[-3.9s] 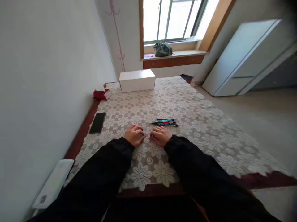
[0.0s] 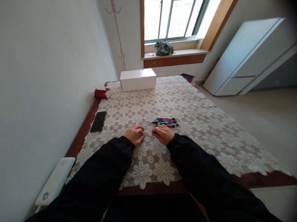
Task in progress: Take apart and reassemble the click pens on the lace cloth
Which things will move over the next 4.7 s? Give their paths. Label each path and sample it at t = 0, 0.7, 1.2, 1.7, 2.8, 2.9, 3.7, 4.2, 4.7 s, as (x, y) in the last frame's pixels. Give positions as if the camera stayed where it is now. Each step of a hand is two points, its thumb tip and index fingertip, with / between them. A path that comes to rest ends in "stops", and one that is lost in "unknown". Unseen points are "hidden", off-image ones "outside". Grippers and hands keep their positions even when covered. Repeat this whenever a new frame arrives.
thin white ink refill: hidden (150, 137) (149, 137) (149, 137) (147, 128) stops
left hand: (143, 137)/(143, 137) (148, 138)/(146, 136) (149, 139)/(148, 138) (148, 138)/(147, 138) (141, 129)/(141, 129) stops
right hand: (152, 134)/(153, 135) (151, 137)/(151, 137) (150, 138)/(150, 139) (149, 139)/(149, 138) (154, 133)/(154, 133) (154, 132)/(155, 133) (154, 130)/(153, 131) stops

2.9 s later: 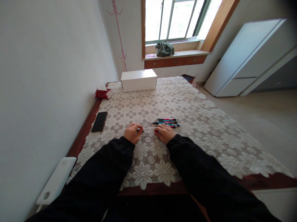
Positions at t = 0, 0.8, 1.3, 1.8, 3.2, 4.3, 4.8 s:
blue click pen (barrel): (158, 131) (158, 130) (159, 129) (158, 130) (156, 131) (152, 134) (150, 134)
left hand: (142, 130)/(142, 130) (142, 130)/(142, 130) (141, 130)/(141, 130) (141, 130)/(142, 130) (145, 132)/(144, 132) (146, 134)/(146, 134) (147, 135)/(146, 134)
right hand: (155, 132)/(156, 133) (155, 130)/(154, 131) (156, 129)/(156, 130) (155, 130)/(155, 130) (154, 133)/(152, 131) (152, 136)/(150, 135) (153, 136)/(148, 135)

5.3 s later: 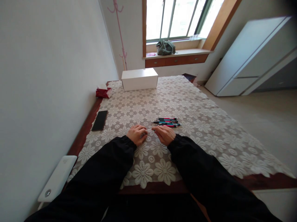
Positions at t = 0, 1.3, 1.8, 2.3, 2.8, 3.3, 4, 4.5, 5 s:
left hand: (147, 136)/(147, 135) (145, 131)/(146, 131) (145, 130)/(146, 131) (147, 132)/(147, 132) (148, 134)/(147, 135) (148, 134)/(148, 135) (148, 133)/(147, 131) (149, 134)/(148, 132) (149, 136)/(149, 128)

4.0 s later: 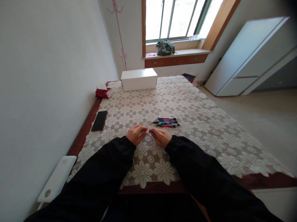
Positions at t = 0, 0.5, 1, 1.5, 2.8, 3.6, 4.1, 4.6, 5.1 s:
black pen grip section: (143, 132) (143, 132) (142, 131) (142, 131) (139, 126) (142, 128) (143, 129) (143, 129) (145, 131)
left hand: (147, 133)/(147, 131) (148, 134)/(147, 132) (149, 136)/(148, 128) (144, 134)/(144, 130) (140, 128)/(142, 126) (142, 130)/(146, 129) (143, 131)/(147, 130) (143, 131)/(146, 131) (146, 133)/(149, 133)

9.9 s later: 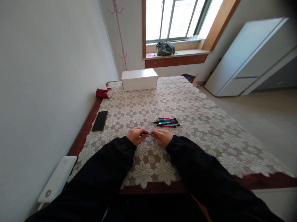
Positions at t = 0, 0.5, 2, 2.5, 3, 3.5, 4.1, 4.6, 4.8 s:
blue click pen (barrel): (150, 133) (150, 134) (150, 134) (150, 133) (150, 134) (150, 133) (163, 119) (170, 115) (169, 115)
black pen grip section: (145, 133) (145, 134) hidden hidden hidden hidden (158, 116) (169, 112) (166, 111)
left hand: (149, 136)/(148, 134) (149, 136)/(148, 134) (147, 133)/(147, 134) (148, 134)/(147, 134) (149, 135)/(148, 134) (147, 133)/(147, 133) (147, 134)/(145, 121) (147, 135)/(147, 127) (147, 135)/(147, 127)
right hand: (152, 136)/(151, 136) (152, 135)/(152, 136) (151, 135)/(153, 136) (152, 134)/(154, 137) (152, 134)/(154, 137) (151, 134)/(154, 136) (167, 122)/(165, 119) (167, 122)/(168, 119) (172, 120)/(168, 118)

